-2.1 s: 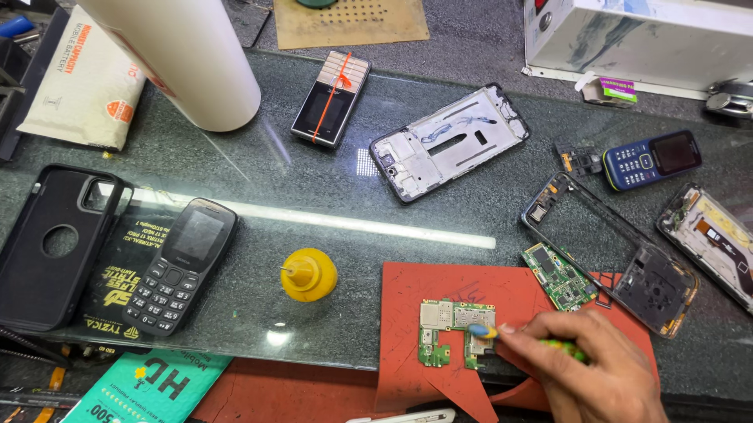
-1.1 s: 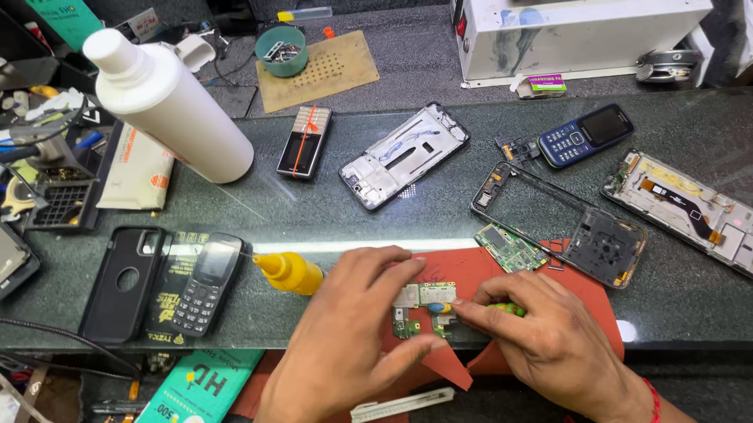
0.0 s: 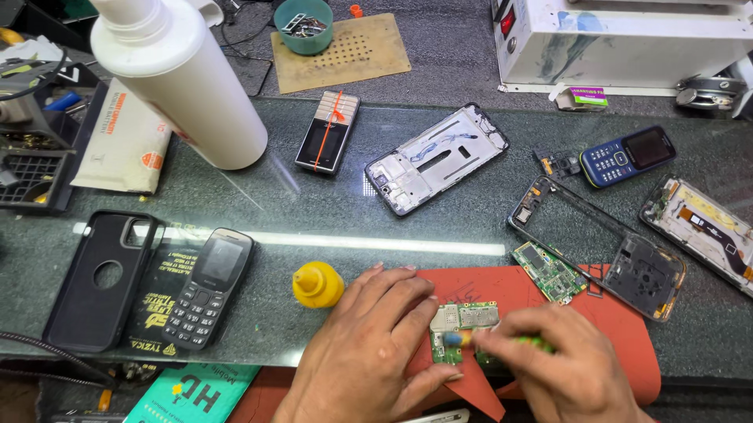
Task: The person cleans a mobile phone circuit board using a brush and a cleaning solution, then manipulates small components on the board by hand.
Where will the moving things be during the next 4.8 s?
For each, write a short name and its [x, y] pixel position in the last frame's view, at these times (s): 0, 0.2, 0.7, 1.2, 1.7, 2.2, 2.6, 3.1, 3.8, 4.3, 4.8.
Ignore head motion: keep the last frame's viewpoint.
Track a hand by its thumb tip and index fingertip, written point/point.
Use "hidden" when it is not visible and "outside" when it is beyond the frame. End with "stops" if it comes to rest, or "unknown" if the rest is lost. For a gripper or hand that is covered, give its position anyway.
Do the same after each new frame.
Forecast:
toothbrush with blue head and green-yellow handle: [499, 341] [510, 321] [527, 323] [540, 331] [538, 333] [539, 335] [534, 337] [511, 342] [505, 336] [499, 345] [500, 341]
small yellow needle-tip bottle: [316, 284] [316, 284] [349, 316] [347, 359] [348, 362] [351, 366] [347, 355] [363, 285] stops
left hand: [450, 379]/[430, 304] [449, 389]/[408, 345] [367, 326]/[338, 285] [338, 383]/[344, 339] [342, 382]/[350, 341] [348, 383]/[355, 340] [355, 372]/[345, 326] [389, 296]/[349, 258] [441, 366]/[434, 348] [445, 378]/[444, 359] [478, 376]/[440, 340]
right hand: [508, 354]/[484, 335] [516, 340]/[498, 317] [528, 343]/[515, 320] [551, 349]/[534, 326] [549, 354]/[531, 331] [549, 355]/[533, 332] [541, 359]/[528, 334] [528, 357]/[502, 340] [513, 352]/[491, 334] [521, 359]/[482, 344] [514, 358]/[488, 344]

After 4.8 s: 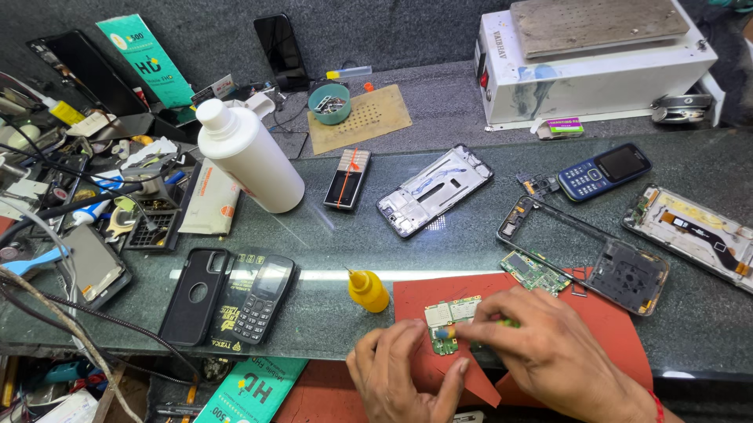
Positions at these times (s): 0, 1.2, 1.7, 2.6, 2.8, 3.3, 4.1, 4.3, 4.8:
green U-shaped circuit board with silver shields: [453, 317] [463, 322] [468, 322] [466, 323] [465, 321] [458, 318] [453, 318] [447, 322] [438, 320]
left hand: [460, 362]/[424, 330] [450, 361]/[436, 349] [455, 358]/[444, 356] [453, 359]/[441, 358] [452, 360]/[441, 358] [449, 357]/[436, 353] [444, 354]/[428, 352] [444, 357]/[431, 356] [441, 353]/[430, 349]
right hand: [487, 344]/[461, 330] [504, 344]/[476, 323] [506, 351]/[474, 331] [503, 359]/[471, 337] [502, 355]/[472, 333] [504, 346]/[465, 326] [490, 339]/[460, 323] [492, 337]/[461, 322] [485, 331]/[458, 314]

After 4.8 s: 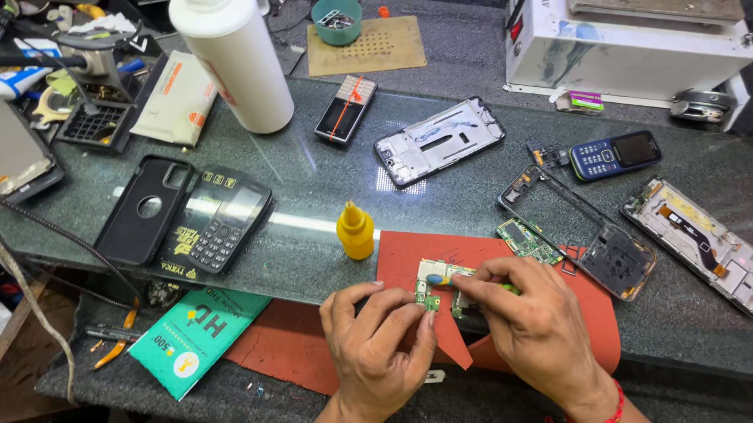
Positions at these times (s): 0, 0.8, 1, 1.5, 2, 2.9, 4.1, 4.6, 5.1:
right hand: [479, 299]/[457, 277] [482, 305]/[453, 286] [483, 305]/[455, 284] [478, 299]/[457, 279] [479, 300]/[458, 279] [484, 295]/[465, 270] [482, 297]/[465, 276] [476, 305]/[446, 291] [473, 303]/[450, 288]

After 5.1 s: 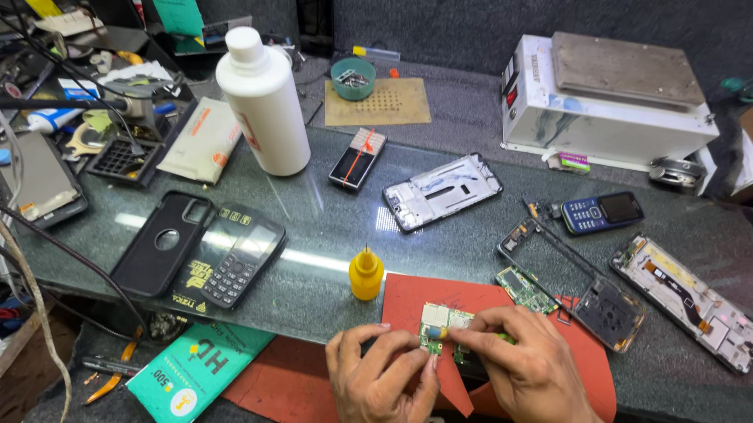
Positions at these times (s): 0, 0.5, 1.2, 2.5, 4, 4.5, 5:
toothbrush with blue head and green-yellow handle: [468, 336] [474, 326] [482, 324] [506, 336] [502, 357] [532, 337] [519, 333]
left hand: [432, 359]/[424, 351] [432, 360]/[424, 352] [429, 358]/[422, 354] [458, 387]/[455, 367] [457, 384]/[459, 354] [345, 379]/[338, 320] [416, 398]/[410, 372]
right hand: [476, 347]/[454, 331] [481, 342]/[459, 323] [488, 343]/[472, 321] [509, 357]/[492, 330] [517, 383]/[489, 349] [554, 340]/[523, 312] [525, 354]/[516, 326]

